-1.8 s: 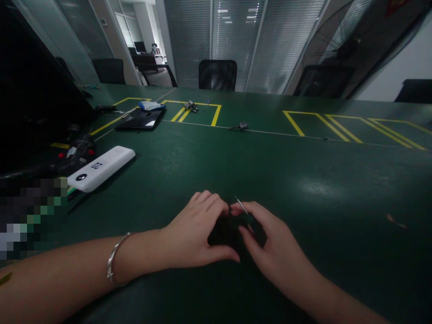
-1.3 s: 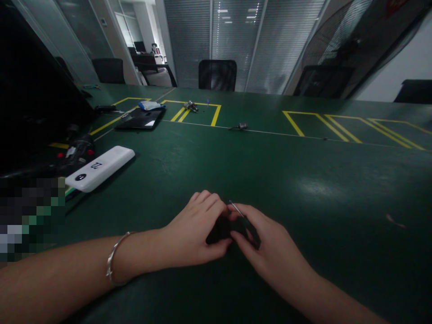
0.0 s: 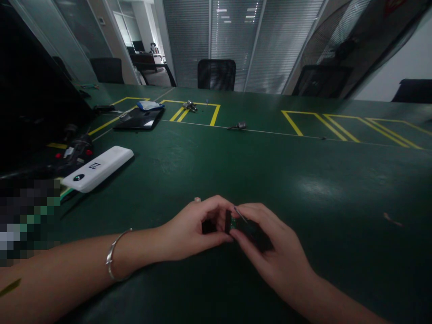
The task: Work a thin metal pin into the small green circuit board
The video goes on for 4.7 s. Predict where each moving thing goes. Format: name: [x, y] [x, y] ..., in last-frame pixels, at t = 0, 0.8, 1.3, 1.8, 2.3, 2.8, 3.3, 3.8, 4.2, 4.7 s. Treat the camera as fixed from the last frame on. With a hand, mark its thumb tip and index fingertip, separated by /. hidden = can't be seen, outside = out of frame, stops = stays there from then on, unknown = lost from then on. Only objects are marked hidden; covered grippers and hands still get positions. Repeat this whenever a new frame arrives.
small green circuit board: [232, 221] [225, 214] [226, 215] [225, 207] [221, 204] [221, 203] [223, 203] [222, 201] [229, 207] [223, 203]
left hand: [233, 242]/[237, 217] [226, 222]/[235, 211] [227, 221]/[237, 213] [225, 211]/[229, 201] [226, 213]/[232, 201] [224, 208]/[230, 199] [227, 211]/[231, 202] [225, 204]/[229, 197] [229, 214]/[233, 194] [227, 211]/[227, 194]
right hand: [238, 231]/[229, 215] [239, 227]/[233, 213] [242, 226]/[232, 211] [242, 226]/[234, 204] [241, 226]/[228, 209] [242, 226]/[228, 209] [241, 227]/[228, 211] [239, 230]/[227, 217] [240, 227]/[228, 217] [243, 228]/[230, 211]

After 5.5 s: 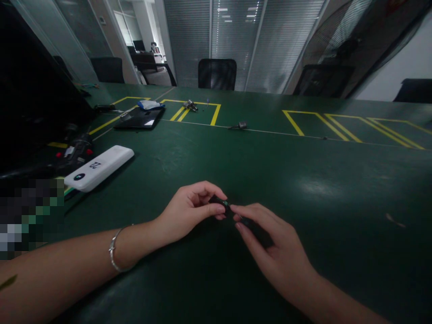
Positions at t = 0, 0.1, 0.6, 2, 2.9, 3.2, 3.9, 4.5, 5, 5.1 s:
small green circuit board: [224, 205] [225, 205] [228, 206] hidden [230, 216] [230, 217] [228, 212] [229, 214] [229, 218] [228, 218]
left hand: [226, 210]/[226, 200] [227, 209]/[225, 200] [223, 205]/[228, 203] [232, 239]/[225, 219] [228, 231]/[233, 205] [228, 232]/[232, 210] [226, 217]/[233, 205] [229, 223]/[235, 208] stops
right hand: [242, 226]/[227, 209] [242, 226]/[227, 208] [244, 221]/[233, 205] [238, 227]/[227, 208] [240, 223]/[235, 201] [239, 224]/[232, 204] [240, 227]/[233, 210] [235, 225]/[230, 217] stops

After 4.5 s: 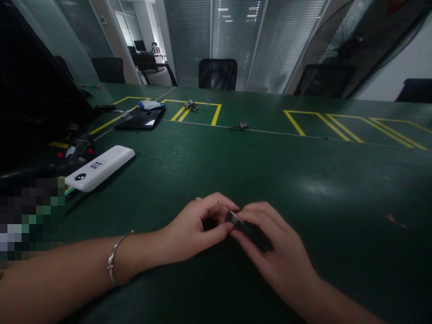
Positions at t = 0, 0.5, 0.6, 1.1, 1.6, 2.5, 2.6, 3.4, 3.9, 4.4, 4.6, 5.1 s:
small green circuit board: [233, 219] [233, 223] [232, 223] [229, 211] [222, 207] [222, 207] [223, 207] [223, 206] [224, 208] [226, 205] [226, 206] [225, 209]
left hand: [233, 229]/[239, 213] [234, 232]/[242, 215] [233, 231]/[241, 215] [229, 217]/[239, 205] [229, 217]/[240, 205] [227, 214]/[236, 207] [228, 215]/[235, 207] [229, 215]/[236, 205] [231, 217]/[238, 207] [228, 207]/[238, 198] [225, 203]/[234, 199] [231, 222]/[230, 202]
right hand: [240, 230]/[234, 223] [237, 233]/[232, 224] [238, 233]/[231, 224] [245, 233]/[236, 215] [243, 230]/[230, 214] [247, 228]/[229, 213] [247, 230]/[229, 214] [246, 231]/[228, 213] [246, 231]/[229, 212] [246, 232]/[231, 217] [247, 231]/[233, 215] [247, 232]/[232, 212]

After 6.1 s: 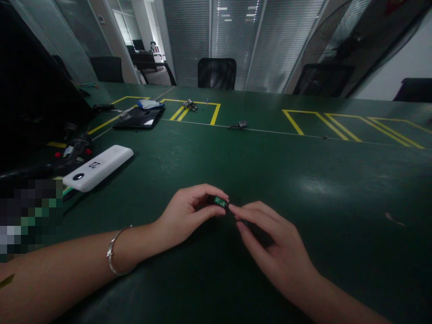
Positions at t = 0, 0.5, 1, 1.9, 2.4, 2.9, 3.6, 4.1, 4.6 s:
small green circuit board: [220, 202] [222, 205] [226, 204] hidden hidden [230, 216] [228, 217] [224, 210] [221, 202]
left hand: [225, 212]/[228, 199] [227, 215]/[226, 204] [222, 204]/[226, 198] [230, 224]/[229, 213] [231, 237]/[229, 215] [232, 234]/[233, 209] [227, 223]/[235, 212] [225, 217]/[233, 208] [226, 207]/[237, 200]
right hand: [243, 225]/[225, 208] [243, 225]/[227, 208] [245, 223]/[231, 204] [242, 224]/[234, 213] [237, 226]/[231, 215] [238, 224]/[234, 217] [234, 232]/[228, 220] [240, 225]/[234, 214] [241, 224]/[226, 206]

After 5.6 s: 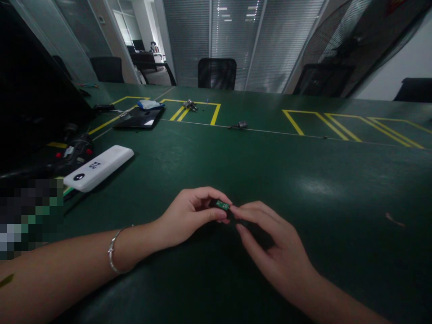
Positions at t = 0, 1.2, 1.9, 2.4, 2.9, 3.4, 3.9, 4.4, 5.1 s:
thin metal pin tool with dark handle: [246, 223] [244, 219] [248, 220] [248, 220] [248, 217] [247, 215] [247, 216] [246, 213] [244, 217]
small green circuit board: [222, 206] [222, 204] [226, 205] [226, 206] [229, 209] [233, 220] stops
left hand: [228, 216]/[232, 206] [227, 210]/[233, 203] [224, 206]/[227, 200] [225, 204]/[227, 198] [225, 208]/[230, 208] [227, 216]/[236, 212] [224, 213]/[231, 213] [236, 253]/[228, 212] [226, 226]/[230, 205]
right hand: [242, 228]/[226, 212] [241, 225]/[227, 210] [243, 224]/[229, 211] [245, 227]/[230, 211] [246, 223]/[233, 206] [244, 221]/[232, 205] [244, 220]/[232, 206] [243, 218]/[232, 205] [242, 224]/[229, 204]

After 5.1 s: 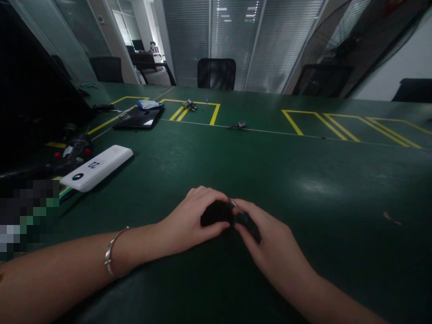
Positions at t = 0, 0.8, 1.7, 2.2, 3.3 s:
thin metal pin tool with dark handle: [244, 218] [253, 216] [257, 218] [253, 215] [246, 222]
small green circuit board: [232, 217] [231, 218] [222, 206] [220, 205] [220, 203]
left hand: [226, 227]/[230, 206] [235, 241]/[232, 213] [223, 214]/[228, 202] [221, 205]/[232, 197] [225, 213]/[232, 203]
right hand: [242, 225]/[229, 204] [239, 223]/[237, 195] [241, 220]/[238, 197] [249, 218]/[238, 200] [242, 226]/[227, 209]

